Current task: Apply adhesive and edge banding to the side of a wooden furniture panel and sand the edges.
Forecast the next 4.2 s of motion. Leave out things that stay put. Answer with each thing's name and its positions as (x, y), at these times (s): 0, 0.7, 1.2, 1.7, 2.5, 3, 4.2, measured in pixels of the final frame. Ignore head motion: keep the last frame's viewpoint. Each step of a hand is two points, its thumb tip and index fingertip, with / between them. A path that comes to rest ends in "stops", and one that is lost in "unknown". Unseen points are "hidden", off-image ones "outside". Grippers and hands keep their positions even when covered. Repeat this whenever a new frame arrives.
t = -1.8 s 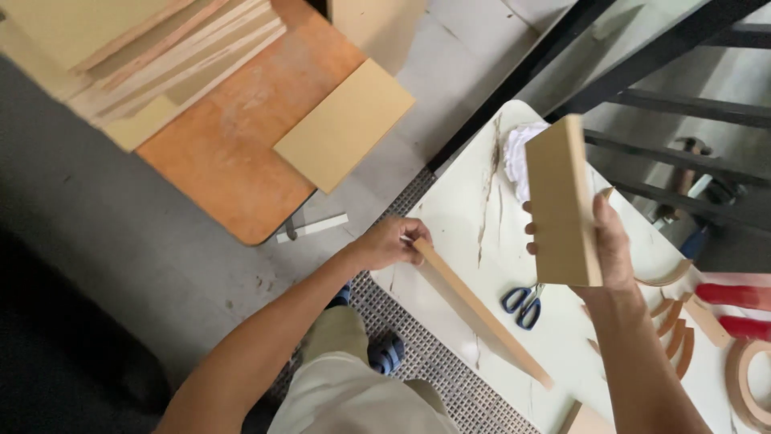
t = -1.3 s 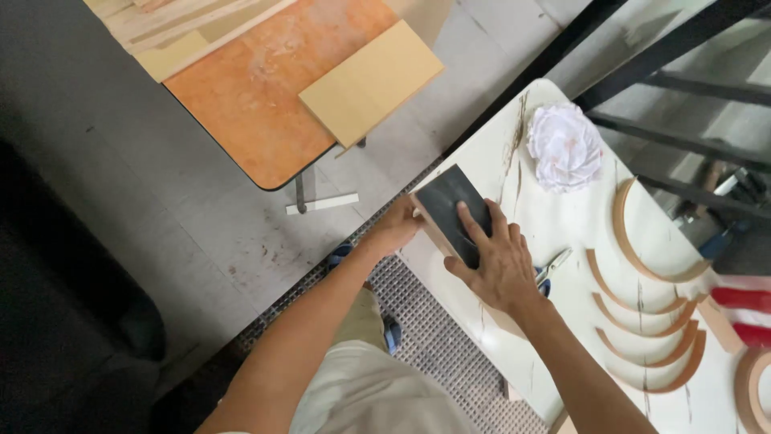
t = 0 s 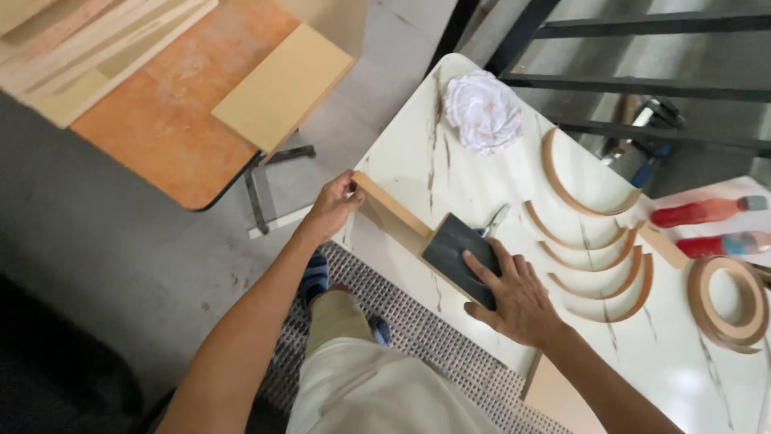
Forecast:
black-faced sanding block: (465, 259) (552, 346) (547, 337) (557, 285) (415, 189) (436, 209) (544, 313)
light wooden panel: (410, 231) (451, 237) (450, 242) (450, 246) (429, 253) (414, 241) (429, 240)
left hand: (364, 194)/(368, 181) (419, 193)/(408, 168) (417, 192)/(409, 167) (405, 201)/(408, 188) (393, 210)/(396, 205) (389, 211)/(395, 192) (388, 180)/(381, 167)
right hand: (466, 311)/(466, 252) (515, 356)/(559, 330) (510, 352)/(553, 326) (515, 311)/(560, 266) (417, 244)/(420, 187) (430, 264)/(430, 208) (509, 325)/(548, 304)

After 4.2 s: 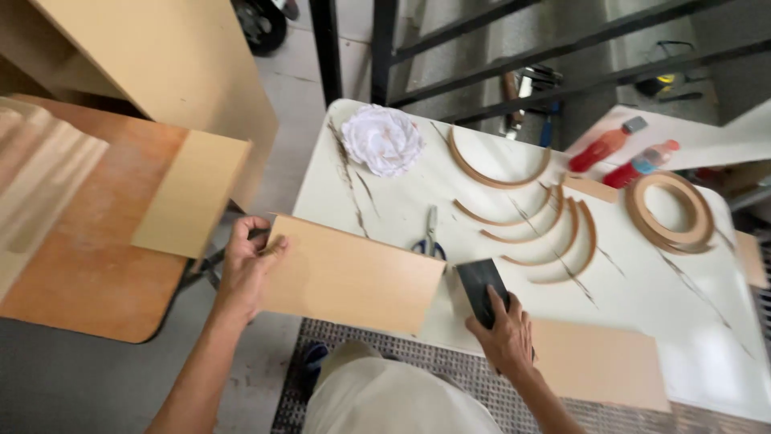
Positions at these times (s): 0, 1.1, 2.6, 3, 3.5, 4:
black-faced sanding block: (485, 295) hidden (518, 263) (469, 271) (486, 257) (485, 291)
light wooden panel: (349, 276) (434, 290) (339, 318) (336, 325) (318, 320) (327, 315)
left hand: (288, 239)/(278, 230) (332, 246)/(309, 192) (391, 213)/(346, 219) (394, 217)/(344, 218) (375, 214)/(351, 184) (372, 203)/(380, 183)
right hand: (471, 319)/(496, 284) (515, 312)/(512, 291) (475, 275)/(548, 205) (480, 266)/(556, 200) (456, 264)/(533, 195) (475, 288)/(535, 235)

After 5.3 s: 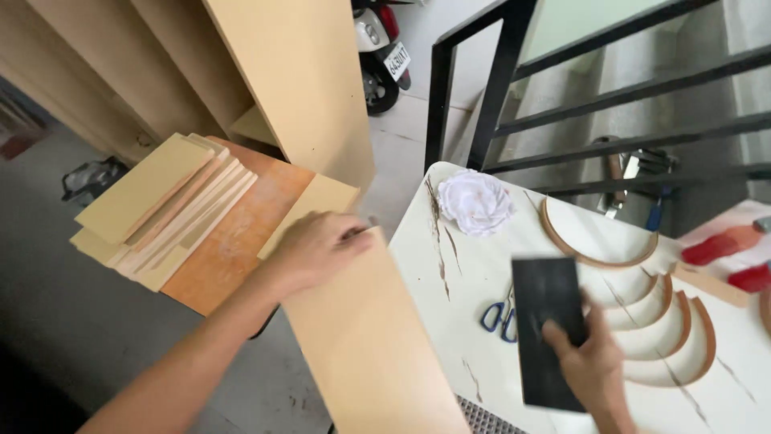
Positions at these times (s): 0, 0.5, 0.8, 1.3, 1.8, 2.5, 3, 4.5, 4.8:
black-faced sanding block: (551, 332) (559, 352) (563, 362) stops
light wooden panel: (367, 338) (291, 206) (316, 210) (301, 223) stops
light wooden panel: hidden hidden hidden (608, 341) outside outside (676, 399) hidden (451, 353)
edge banding strip: (705, 350) (705, 350) (705, 350) (705, 350) (705, 350) (705, 350) (705, 350) (719, 369) outside
left hand: (374, 240)/(359, 238) (230, 229)/(232, 223) (278, 228)/(279, 232) (301, 291)/(301, 299) outside/(618, 410) outside/(750, 422) (578, 399)/(603, 371) unknown

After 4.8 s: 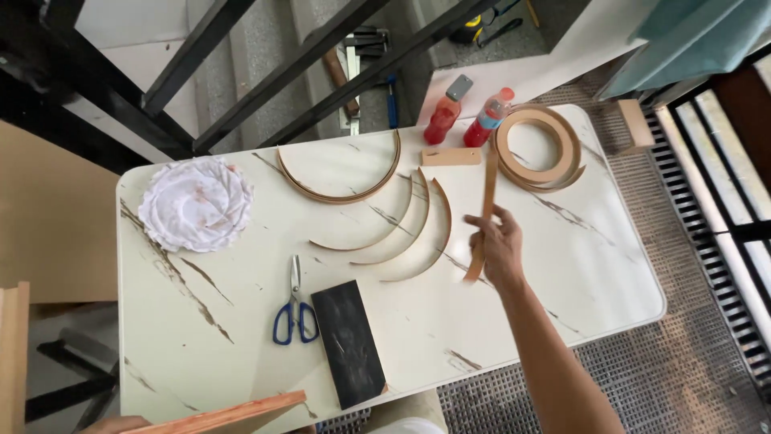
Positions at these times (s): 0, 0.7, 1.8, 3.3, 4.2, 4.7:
light wooden panel: (223, 417) outside (152, 433) outside outside outside
edge banding strip: (487, 211) outside outside (142, 428) outside (171, 427)
left hand: outside/(158, 421) outside (45, 421)/(51, 411) outside/(55, 432) outside outside
right hand: (480, 217)/(483, 205) (149, 392)/(143, 344) outside/(81, 423) outside/(113, 427) outside/(115, 429) outside/(202, 414)

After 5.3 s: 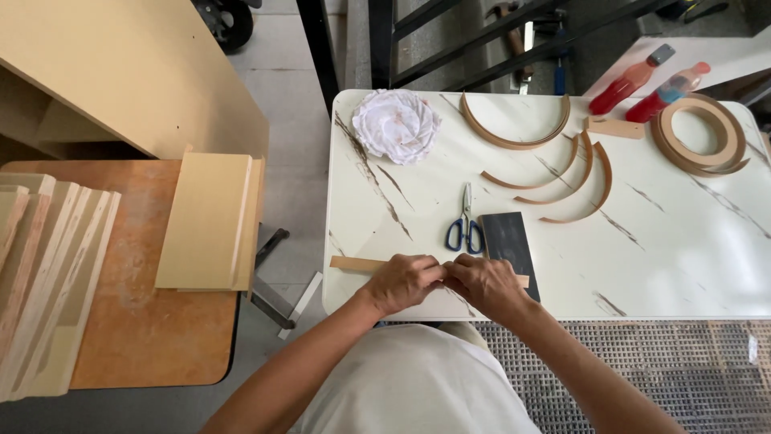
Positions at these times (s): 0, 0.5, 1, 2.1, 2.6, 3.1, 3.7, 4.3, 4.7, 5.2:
black-faced sanding block: (508, 247) (508, 247) (508, 247) (393, 270) (358, 259) (401, 279) (427, 283) (567, 254) (558, 248) (602, 245)
light wooden panel: (436, 287) (440, 281) (401, 268) (408, 282) (409, 272) (403, 277) (395, 277) (406, 269) (466, 300) (470, 310)
edge banding strip: (431, 272) (423, 270) (401, 265) (415, 273) (413, 263) (404, 266) (395, 265) (409, 231) (470, 251) (478, 267)
left hand: (442, 283)/(438, 277) (467, 289)/(459, 282) (483, 280)/(495, 275) (341, 272)/(342, 258) (334, 258)/(334, 246) (327, 259)/(328, 249) (322, 260)/(322, 249) (340, 243)/(326, 235) (372, 259)/(357, 236) (380, 267)/(346, 226)
right hand: (445, 280)/(448, 272) (486, 286)/(485, 275) (501, 295)/(498, 267) (424, 285)/(398, 243) (381, 276)/(346, 237) (433, 289)/(394, 262) (466, 297)/(428, 267) (565, 275)/(599, 228) (564, 295)/(596, 253) (601, 274)/(643, 229)

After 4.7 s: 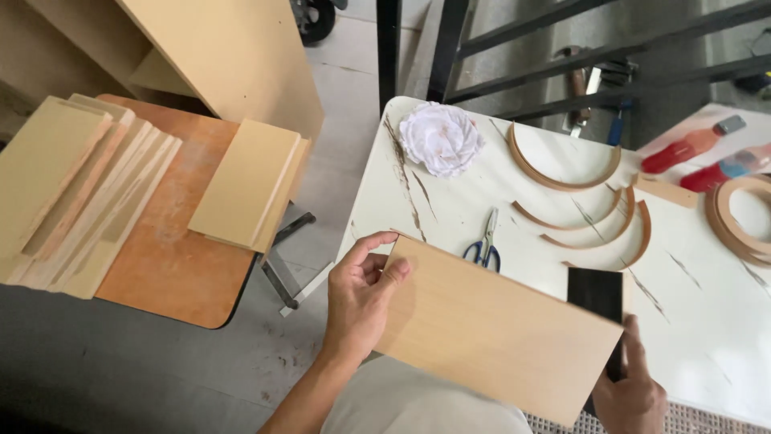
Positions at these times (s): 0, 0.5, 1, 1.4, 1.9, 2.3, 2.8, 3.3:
black-faced sanding block: (598, 307) (649, 316) (520, 235) (447, 252) (454, 224) (428, 252) (474, 231) (509, 261)
light wooden panel: (494, 328) (497, 339) (463, 287) (456, 306) (455, 301) (450, 303) (446, 295) (466, 292)
edge banding strip: (510, 280) (516, 297) (472, 280) (462, 300) (462, 294) (459, 295) (454, 287) (469, 246)
left hand: (409, 262)/(399, 238) (416, 271)/(392, 225) (388, 246)/(389, 235) (396, 255)/(402, 251) (392, 251)/(402, 247) (395, 254)/(396, 248) (391, 252)/(390, 243) (384, 239)/(372, 238)
right hand: (593, 359)/(639, 324) (640, 347)/(699, 312) (531, 277)/(560, 212) (449, 284)/(440, 239) (443, 271)/(435, 224) (444, 266)/(438, 221) (476, 264)/(474, 212) (545, 275)/(541, 262)

